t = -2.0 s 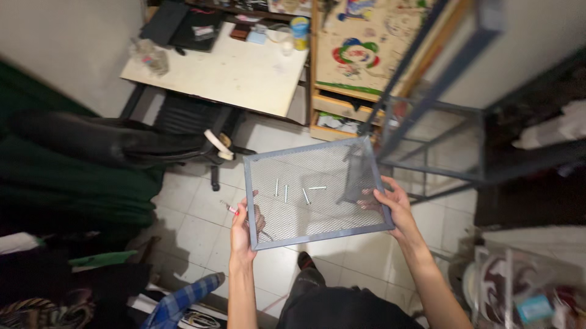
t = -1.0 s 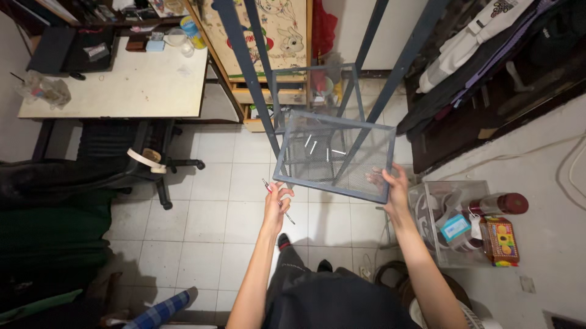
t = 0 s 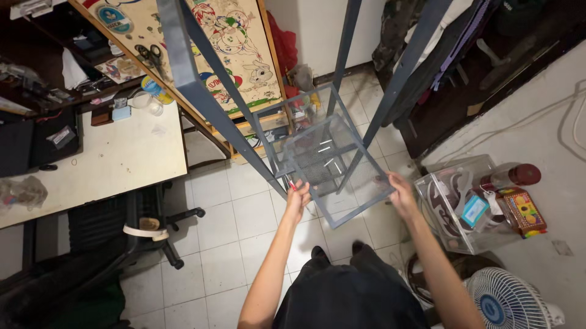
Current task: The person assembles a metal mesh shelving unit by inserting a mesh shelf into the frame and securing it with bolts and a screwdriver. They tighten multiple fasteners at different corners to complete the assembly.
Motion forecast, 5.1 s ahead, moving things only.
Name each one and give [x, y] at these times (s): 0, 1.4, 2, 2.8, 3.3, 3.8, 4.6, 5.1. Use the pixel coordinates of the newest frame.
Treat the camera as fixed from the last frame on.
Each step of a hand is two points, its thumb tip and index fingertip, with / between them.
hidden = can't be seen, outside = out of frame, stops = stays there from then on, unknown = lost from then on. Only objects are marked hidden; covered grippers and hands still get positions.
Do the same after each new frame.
gray metal mesh shelf: [337, 170] [309, 135] [305, 139] [304, 140] [303, 144] [327, 128] [312, 98] [307, 84]
red-handled screwdriver: [296, 189] [287, 193] [294, 175] [255, 36] stops
silver bolt: [338, 168] [338, 168] [338, 168] [303, 138] [346, 139] [360, 154] hidden hidden
left hand: [307, 184]/[302, 178] [291, 192]/[291, 192] [299, 175]/[299, 173] [310, 174]/[308, 171] [300, 179]/[295, 172] [302, 162]/[301, 155] [250, 139]/[270, 120] [301, 134]/[284, 113]
right hand: [392, 178]/[384, 174] [346, 157]/[360, 139] [321, 187]/[311, 181] [299, 141]/[307, 137] [347, 141]/[344, 138] [364, 152]/[358, 150] [338, 110]/[329, 103] [334, 99]/[325, 89]

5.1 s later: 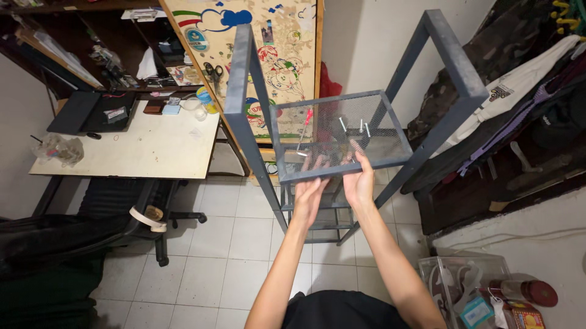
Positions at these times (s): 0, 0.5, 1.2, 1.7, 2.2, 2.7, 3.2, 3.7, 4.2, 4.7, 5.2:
gray metal mesh shelf: [337, 135] [337, 115] [333, 109] [332, 110] [333, 111] [335, 107] [339, 110] [339, 110] [340, 112] [341, 108] [345, 109]
left hand: [320, 179]/[309, 156] [328, 149]/[314, 121] [314, 140]/[307, 117] [312, 144]/[304, 117] [311, 146]/[306, 123] [269, 164]/[228, 160] [266, 135]/[262, 129] [265, 137]/[262, 127] [263, 138]/[259, 128] [270, 140]/[265, 137] [283, 153]/[272, 131]
right hand: [359, 154]/[352, 143] [361, 133]/[353, 121] [347, 131]/[348, 119] [349, 132]/[347, 120] [349, 133]/[349, 126] [350, 128]/[355, 122] [353, 131]/[352, 119] [354, 130]/[352, 119] [357, 130]/[355, 121] [357, 126]/[355, 117] [361, 129]/[358, 117]

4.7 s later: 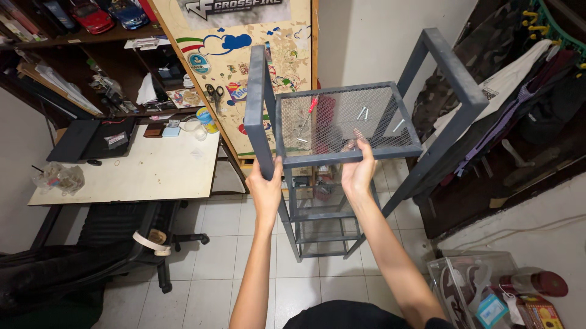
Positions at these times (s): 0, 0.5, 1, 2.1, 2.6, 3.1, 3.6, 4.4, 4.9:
left hand: [278, 158]/[273, 156] [290, 170]/[279, 150] [289, 168]/[279, 151] [288, 173]/[279, 158] [287, 176]/[282, 164] [286, 175]/[281, 162] [286, 172]/[281, 161] [303, 204]/[299, 196] [311, 161]/[293, 138]
right hand: [360, 141]/[358, 132] [365, 143]/[361, 132] [366, 145]/[362, 134] [360, 155]/[356, 143] [360, 154]/[358, 142] [363, 152]/[361, 139] [364, 153]/[361, 139] [364, 152]/[362, 140] [390, 152]/[375, 145]

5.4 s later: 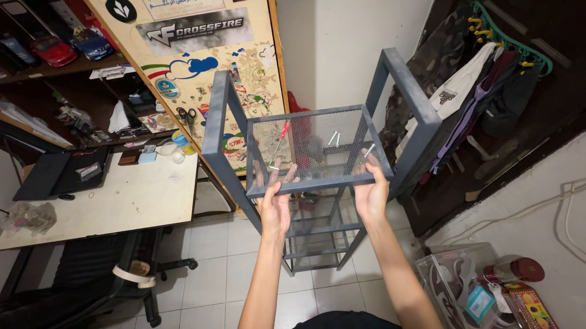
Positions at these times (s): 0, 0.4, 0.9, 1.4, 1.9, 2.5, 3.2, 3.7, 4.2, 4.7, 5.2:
gray metal mesh shelf: [315, 149] [316, 150] [320, 149] [320, 158] [318, 172] [322, 164] [315, 156] stops
silver bolt: hidden hidden hidden hidden hidden [388, 219] [428, 189] [420, 186] [414, 182] stops
left hand: [278, 185]/[258, 160] [277, 183]/[264, 160] [271, 181]/[280, 171] [274, 200]/[270, 174] [293, 212]/[275, 181] [295, 201]/[273, 171] [284, 195]/[268, 167] [283, 196]/[266, 167] [282, 194]/[267, 167] [286, 195]/[265, 165] [287, 193]/[264, 163]
right hand: [370, 165]/[367, 150] [368, 167]/[366, 150] [371, 172]/[367, 155] [374, 189]/[368, 171] [371, 201]/[363, 183] [383, 226]/[380, 207] [426, 192]/[430, 185] [420, 193]/[419, 185] [417, 184]/[414, 176] [416, 184]/[414, 180] [416, 185]/[416, 181]

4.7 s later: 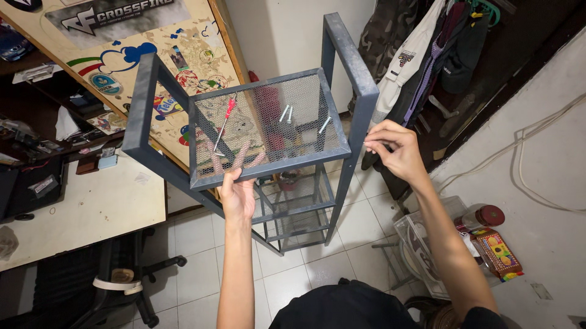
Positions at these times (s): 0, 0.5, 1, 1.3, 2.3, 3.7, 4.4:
silver bolt: [366, 141] [367, 143] [367, 147] [370, 149] hidden [379, 145] [374, 141]
left hand: [240, 171]/[217, 143] [239, 168]/[215, 141] [241, 167]/[214, 140] [243, 164]/[217, 141] [246, 163]/[218, 138] [248, 166]/[236, 146] [244, 168]/[224, 147]
right hand: [368, 143]/[365, 140] [369, 145]/[368, 141] [369, 145]/[369, 139] [374, 144]/[378, 138] [353, 154]/[358, 143] [385, 140]/[389, 138] [374, 143]/[376, 137]

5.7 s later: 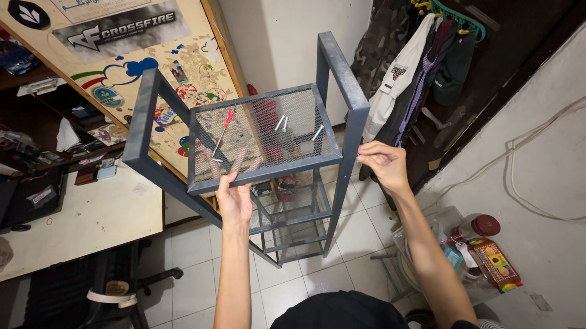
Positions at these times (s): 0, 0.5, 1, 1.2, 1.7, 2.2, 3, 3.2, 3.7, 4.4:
left hand: [233, 173]/[220, 151] [233, 174]/[220, 154] [233, 173]/[229, 155] [234, 174]/[232, 156] [235, 177]/[225, 157] [234, 175]/[235, 157] [235, 174]/[223, 153] [235, 173]/[231, 154] [235, 170]/[230, 152] [236, 171]/[227, 149]
right hand: [359, 158]/[359, 151] [362, 145]/[358, 158] [365, 148]/[355, 155] [358, 147]/[354, 158] [366, 145]/[358, 157] [359, 147]/[356, 152] [357, 142]/[361, 161] [360, 149]/[354, 156] [357, 149]/[357, 162] [357, 147]/[360, 163]

